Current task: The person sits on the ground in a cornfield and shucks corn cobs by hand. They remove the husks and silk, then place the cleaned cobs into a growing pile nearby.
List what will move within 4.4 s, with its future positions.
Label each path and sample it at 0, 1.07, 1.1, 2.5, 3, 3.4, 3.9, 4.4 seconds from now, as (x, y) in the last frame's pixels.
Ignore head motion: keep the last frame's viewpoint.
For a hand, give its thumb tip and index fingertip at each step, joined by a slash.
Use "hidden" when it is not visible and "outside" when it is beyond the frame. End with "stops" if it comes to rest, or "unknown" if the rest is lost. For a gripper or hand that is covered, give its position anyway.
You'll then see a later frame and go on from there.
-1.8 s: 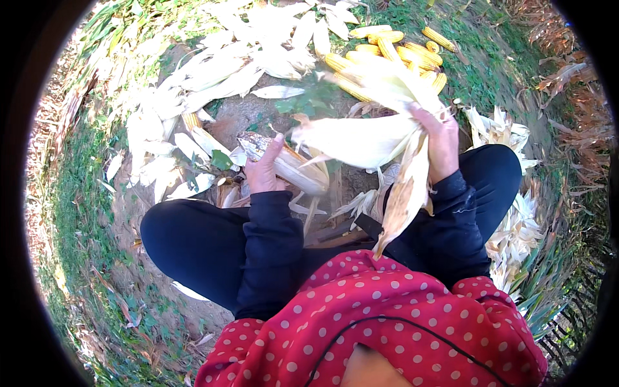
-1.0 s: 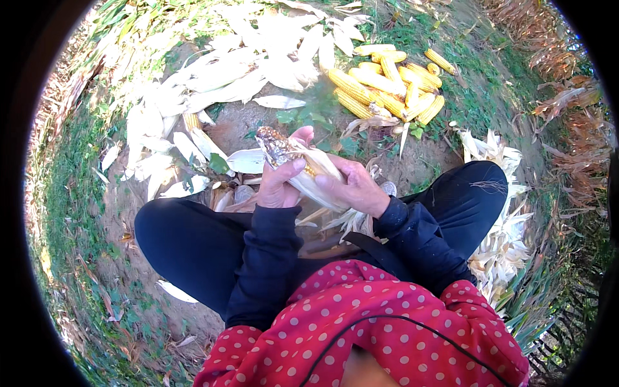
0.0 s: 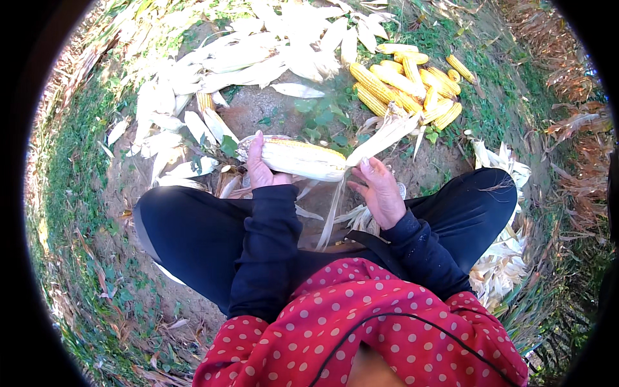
corn cob with a dark tip: (293, 158) (309, 158) (310, 159) (367, 169) (334, 175) (323, 207) (338, 174) (350, 187)
left hand: (257, 134)/(264, 136) (273, 140)/(300, 133) (273, 140)/(300, 133) (367, 206)/(370, 157) (332, 151)/(332, 138) (268, 124)/(284, 119) (346, 159)/(343, 146) (367, 193)/(356, 154)
right hand: (366, 162)/(358, 159) (342, 161)/(345, 158) (344, 159)/(348, 156) (403, 125)/(396, 120) (326, 201)/(331, 158) (329, 234)/(320, 205) (341, 187)/(337, 166) (360, 145)/(357, 136)

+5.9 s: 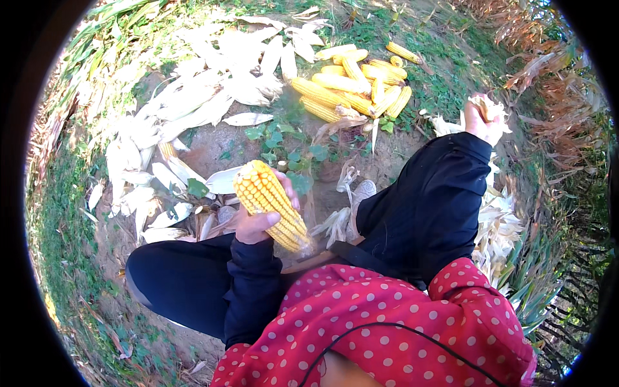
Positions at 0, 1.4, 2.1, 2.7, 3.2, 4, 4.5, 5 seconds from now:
corn cob with a dark tip: (271, 205) hidden (432, 89) stops
plump ear of corn: (170, 216) (170, 216) (169, 208) (215, 116) (290, 178) (285, 192) (270, 195) (249, 213)
left hand: (274, 219)/(280, 177) (162, 210)/(160, 212) (180, 198)/(183, 194) (252, 143)/(240, 127) (248, 161)/(252, 149) (277, 180)/(273, 170) (245, 174)/(251, 170) (169, 195)/(169, 193)
right hand: (500, 113)/(496, 105) (314, 71)/(304, 72) (316, 86)/(309, 86) (283, 116)/(275, 97) (287, 190)/(282, 169) (286, 181)/(283, 165) (294, 211)/(292, 201) (318, 210)/(314, 207)

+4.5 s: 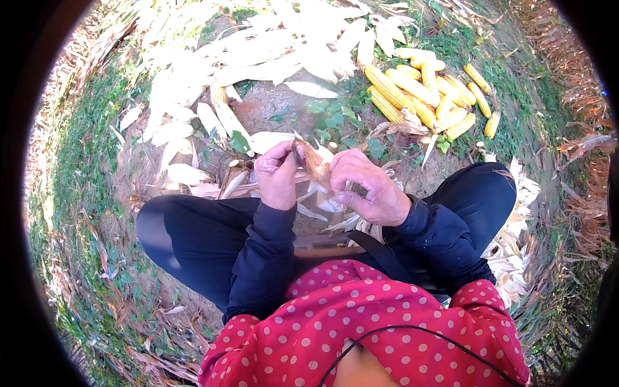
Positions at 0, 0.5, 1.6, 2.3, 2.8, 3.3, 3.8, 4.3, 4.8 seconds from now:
plump ear of corn: (324, 179) (297, 188) (359, 162) (323, 176) (312, 168) (316, 176) (338, 192) (317, 180) (325, 186)
left hand: (299, 147)/(307, 145) (210, 142)/(210, 140) (300, 130)/(299, 117) (309, 131)/(318, 128) (284, 127)/(305, 124) (292, 127)/(313, 128) (351, 158)/(349, 141) (290, 130)/(308, 123) (296, 129)/(328, 132)
right hand: (338, 201)/(341, 190) (357, 206)/(355, 202) (357, 148)/(348, 152) (403, 115)/(409, 107) (332, 192)/(342, 184) (337, 171)/(338, 178) (396, 108)/(386, 108) (369, 133)/(357, 131) (370, 150)/(361, 130)

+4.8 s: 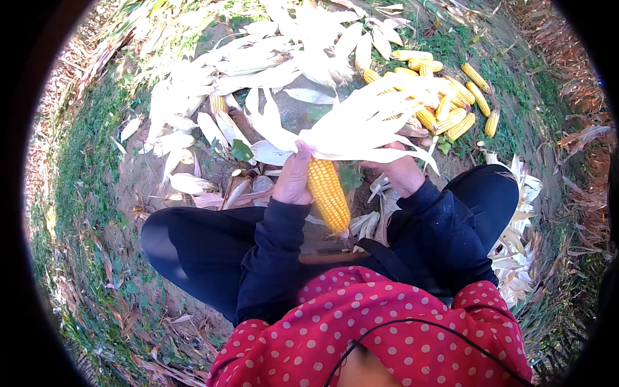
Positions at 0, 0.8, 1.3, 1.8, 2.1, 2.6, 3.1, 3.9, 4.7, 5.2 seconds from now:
plump ear of corn: (327, 193) (351, 202) (349, 202) (342, 204) (344, 192) (358, 181) (358, 194) (343, 196) (412, 93) (384, 37)
bunch of long white husks: hidden (361, 113) (374, 122) (365, 111) (354, 107) (370, 104) (394, 98) (522, 106) hidden hidden
left hand: (295, 139)/(327, 140) (372, 199)/(368, 185) (368, 219)/(371, 196) (354, 202)/(366, 186) (361, 192)/(363, 176) (376, 194)/(361, 164) (376, 209)/(374, 176) (341, 212)/(371, 185) (256, 129)/(255, 117) (200, 185)/(196, 188)
right hand: (370, 157)/(360, 137) (361, 137)/(350, 126) (370, 131)/(353, 124) (342, 173)/(335, 144) (346, 179)/(337, 149) (361, 134)/(356, 133) (382, 117)/(364, 121) (540, 124)/(534, 121) (409, 95)/(398, 92) (373, 110)/(363, 107)

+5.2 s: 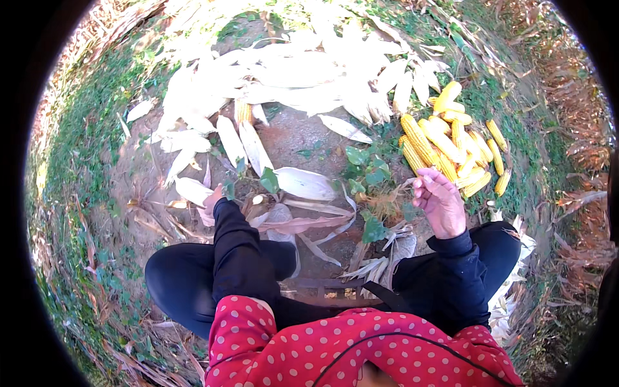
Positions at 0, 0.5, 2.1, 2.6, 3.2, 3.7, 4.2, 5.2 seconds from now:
plump ear of corn: (447, 97) (457, 83) stops
large ear of corn with a pale tip: (196, 192) (202, 186) (407, 248) (409, 250) (403, 257) (418, 245) (435, 216) (432, 235)
left hand: (207, 188)/(203, 191) (208, 174)/(204, 178) (339, 191)/(347, 179) (344, 186)/(369, 180) (327, 188)/(345, 187) (334, 186)/(342, 189) (391, 236)/(388, 254) (374, 213)/(392, 202)
right hand: (430, 179)/(419, 172) (429, 188)/(422, 182) (366, 261)/(376, 219) (360, 262)/(366, 216) (363, 259)/(373, 222) (387, 227)/(381, 202) (442, 177)/(424, 177) (418, 199)/(400, 193)

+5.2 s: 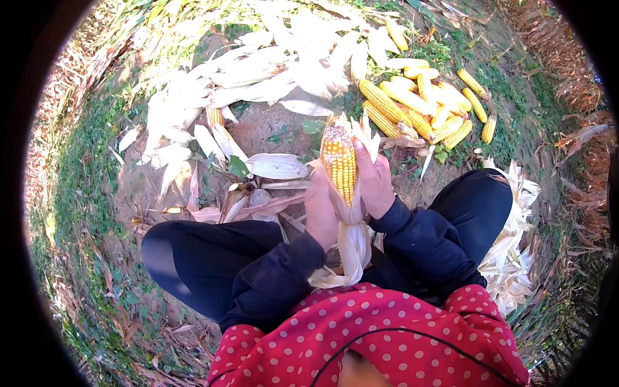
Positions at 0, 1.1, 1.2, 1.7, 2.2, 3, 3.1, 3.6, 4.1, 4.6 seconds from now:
large ear of corn with a pale tip: (340, 164) (277, 162) (266, 160) (304, 158) (331, 169) (349, 163) (370, 145) (371, 141) (375, 145) (369, 153)
left hand: (316, 169)/(338, 157) (240, 143)/(257, 132) (229, 143)/(246, 133) (285, 148)/(296, 132) (315, 148)/(330, 140) (259, 152)/(261, 154) (232, 153)/(235, 155) (332, 161)/(314, 129) (337, 170)/(332, 165) (307, 157)/(315, 168)
right hand: (358, 146)/(343, 146) (380, 154)/(373, 170) (366, 167)/(362, 192) (330, 182)/(334, 151) (325, 192)/(330, 163) (361, 151)/(351, 140) (410, 120)/(393, 109) (364, 138)/(373, 118) (380, 133)/(379, 120) (359, 165)/(368, 127)

